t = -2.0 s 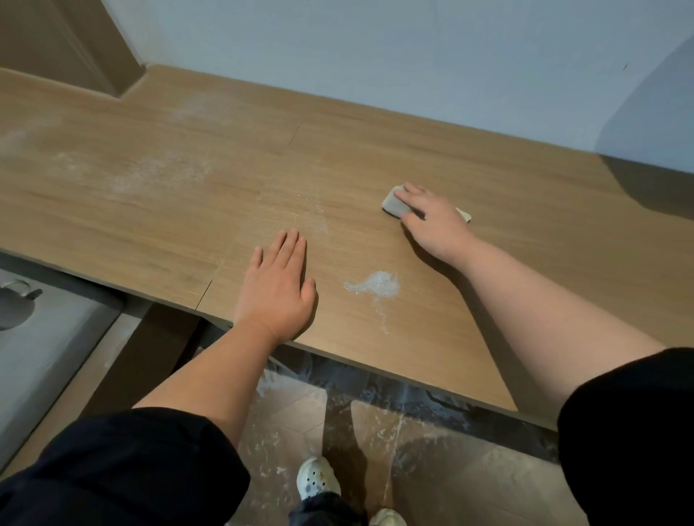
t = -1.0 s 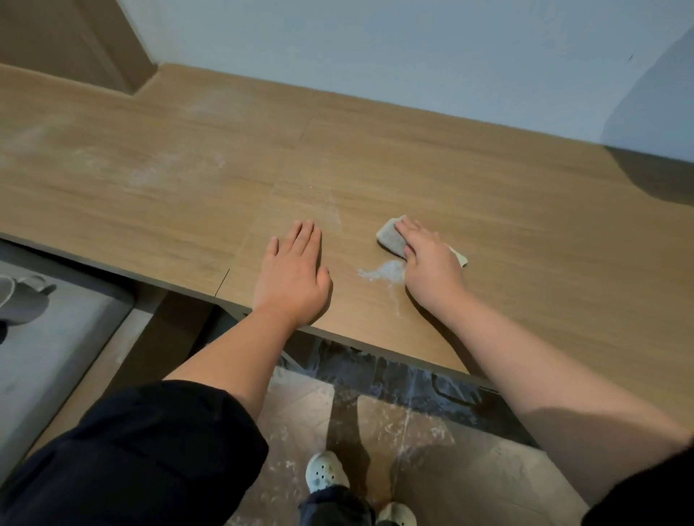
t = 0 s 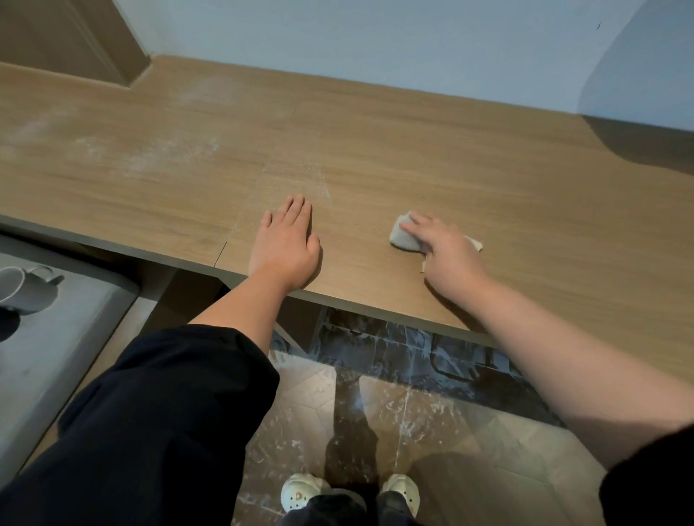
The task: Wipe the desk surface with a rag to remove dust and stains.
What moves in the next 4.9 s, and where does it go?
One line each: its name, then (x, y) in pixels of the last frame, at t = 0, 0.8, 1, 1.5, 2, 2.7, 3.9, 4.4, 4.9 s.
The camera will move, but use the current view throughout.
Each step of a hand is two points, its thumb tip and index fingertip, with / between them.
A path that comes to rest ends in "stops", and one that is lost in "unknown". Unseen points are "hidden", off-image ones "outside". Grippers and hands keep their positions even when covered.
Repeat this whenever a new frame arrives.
white polka-dot rag: (423, 237) (430, 234) (389, 287) (437, 217) (406, 205) (385, 155) (354, 135) (306, 171) (293, 243)
left hand: (313, 227)/(305, 195) (313, 228)/(305, 194) (313, 228)/(305, 194) (317, 228)/(310, 193) (233, 204)/(226, 175) (238, 206)/(228, 174) stops
right hand: (430, 250)/(405, 213) (415, 239)/(408, 205) (392, 303)/(349, 267) (412, 216)/(424, 187) (387, 208)/(403, 169) (374, 151)/(388, 128) (362, 139)/(349, 116) (305, 170)/(285, 154) (294, 243)/(261, 226)

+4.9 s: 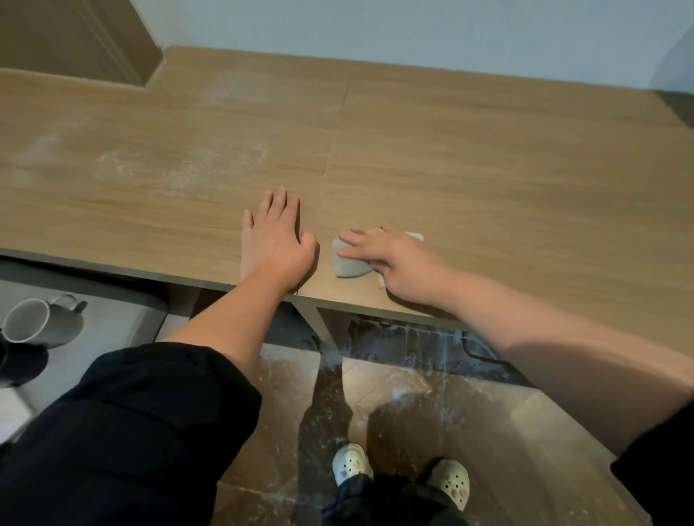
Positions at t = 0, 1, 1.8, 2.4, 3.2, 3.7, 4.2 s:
white polka-dot rag: (367, 256) (406, 281) (445, 244) (357, 325) (355, 218) (343, 142) (326, 289)
left hand: (302, 226)/(290, 188) (305, 228)/(291, 190) (304, 226)/(291, 189) (306, 227)/(291, 190) (280, 216)/(271, 179) (267, 224)/(260, 188) (262, 221)/(259, 190)
right hand: (375, 259)/(337, 243) (423, 303)/(392, 250) (513, 200)/(503, 158) (367, 336)/(319, 299) (378, 241)/(355, 187) (357, 153)/(333, 134) (335, 299)/(289, 284)

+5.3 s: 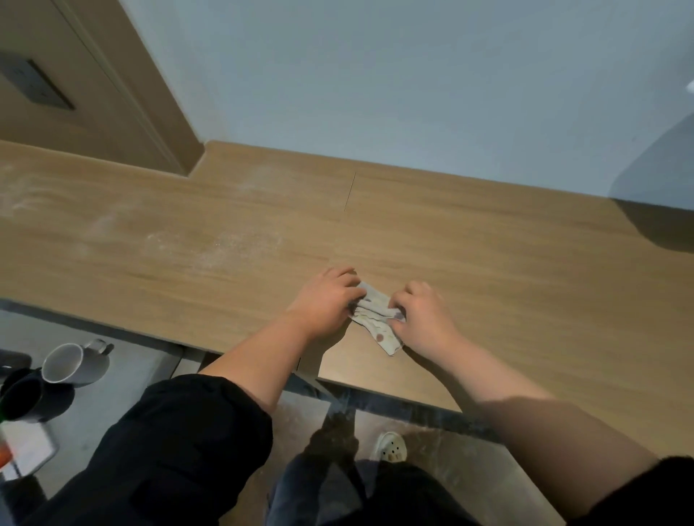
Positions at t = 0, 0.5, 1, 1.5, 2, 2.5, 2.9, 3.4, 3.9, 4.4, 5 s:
white polka-dot rag: (376, 316) (404, 288) (416, 298) (407, 290) (418, 246) (415, 304) (407, 301) (404, 288) (344, 186) (314, 176) (297, 146)
left hand: (350, 307)/(360, 293) (379, 282)/(373, 284) (396, 289)/(399, 269) (409, 261)/(401, 277) (396, 252)/(389, 250) (404, 303)/(391, 311) (395, 295)/(379, 282) (382, 288)/(380, 265) (244, 243)/(235, 217) (222, 225)/(216, 204) (221, 226)/(216, 203)
right hand: (389, 316)/(387, 307) (415, 278)/(420, 279) (426, 262)/(426, 265) (417, 289)/(418, 265) (450, 245)/(451, 249) (428, 312)/(430, 313) (417, 290)/(426, 282) (400, 297)/(403, 282) (349, 189)/(352, 191) (320, 184)/(320, 183) (306, 152)/(302, 151)

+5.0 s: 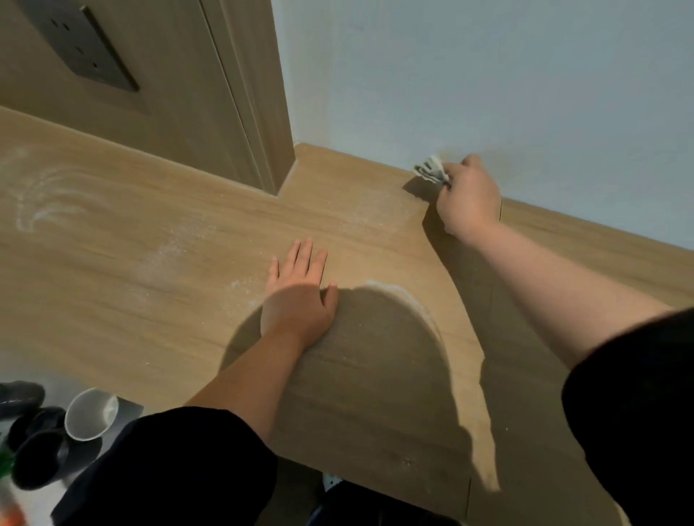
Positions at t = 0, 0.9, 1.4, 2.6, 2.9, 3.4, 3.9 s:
white polka-dot rag: (436, 174) (386, 267) (374, 297) (407, 268) (409, 195) (328, 188) (350, 273)
left hand: (330, 277)/(320, 240) (323, 279)/(320, 242) (324, 278)/(321, 240) (325, 278)/(316, 239) (325, 278)/(313, 236) (324, 279)/(312, 239) (314, 282)/(310, 236)
right hand: (452, 185)/(439, 179) (405, 264)/(381, 270) (393, 301)/(362, 285) (419, 285)/(412, 248) (426, 207)/(419, 191) (349, 191)/(319, 180) (372, 266)/(338, 267)

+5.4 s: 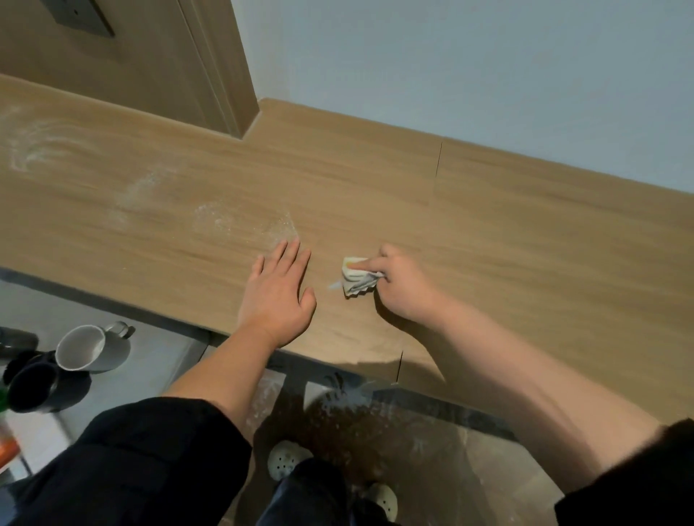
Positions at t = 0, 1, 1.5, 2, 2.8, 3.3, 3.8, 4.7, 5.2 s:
white polka-dot rag: (363, 277) (512, 302) (381, 294) (387, 262) (324, 324) (357, 268) (308, 346) (365, 214) (295, 183)
left hand: (310, 280)/(304, 241) (309, 281)/(306, 241) (306, 280)/(305, 241) (305, 278)/(305, 240) (261, 277)/(261, 239) (260, 278)/(257, 240) (262, 278)/(259, 240) (257, 277)/(249, 236) (259, 275)/(242, 235)
right hand: (380, 270)/(353, 261) (521, 317)/(527, 296) (391, 290)/(388, 277) (399, 271)/(397, 248) (338, 321)/(309, 307) (369, 266)/(352, 264) (322, 340)/(301, 338) (382, 230)/(374, 218) (312, 190)/(298, 174)

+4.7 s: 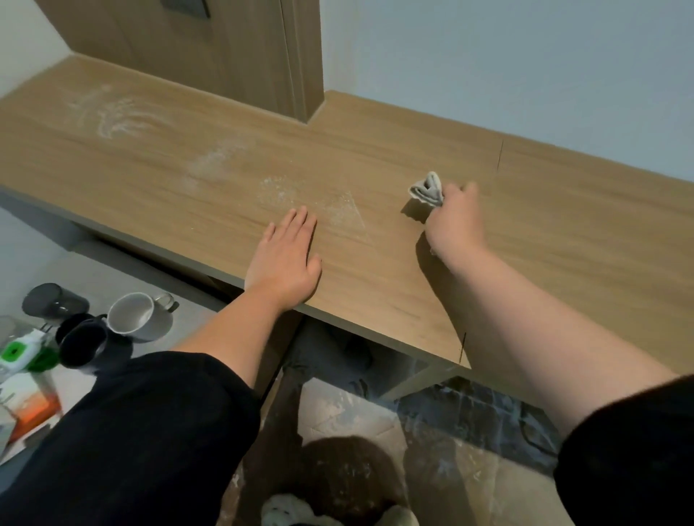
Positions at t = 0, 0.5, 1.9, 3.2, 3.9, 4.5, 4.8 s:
white polka-dot rag: (429, 194) (356, 166) (320, 149) (400, 201) (380, 227) (376, 194) (367, 213)
right hand: (446, 210)/(437, 200) (373, 172)/(359, 158) (340, 149)/(315, 143) (397, 200)/(401, 198) (373, 231)/(357, 207) (376, 200)/(367, 181) (370, 219)/(358, 191)

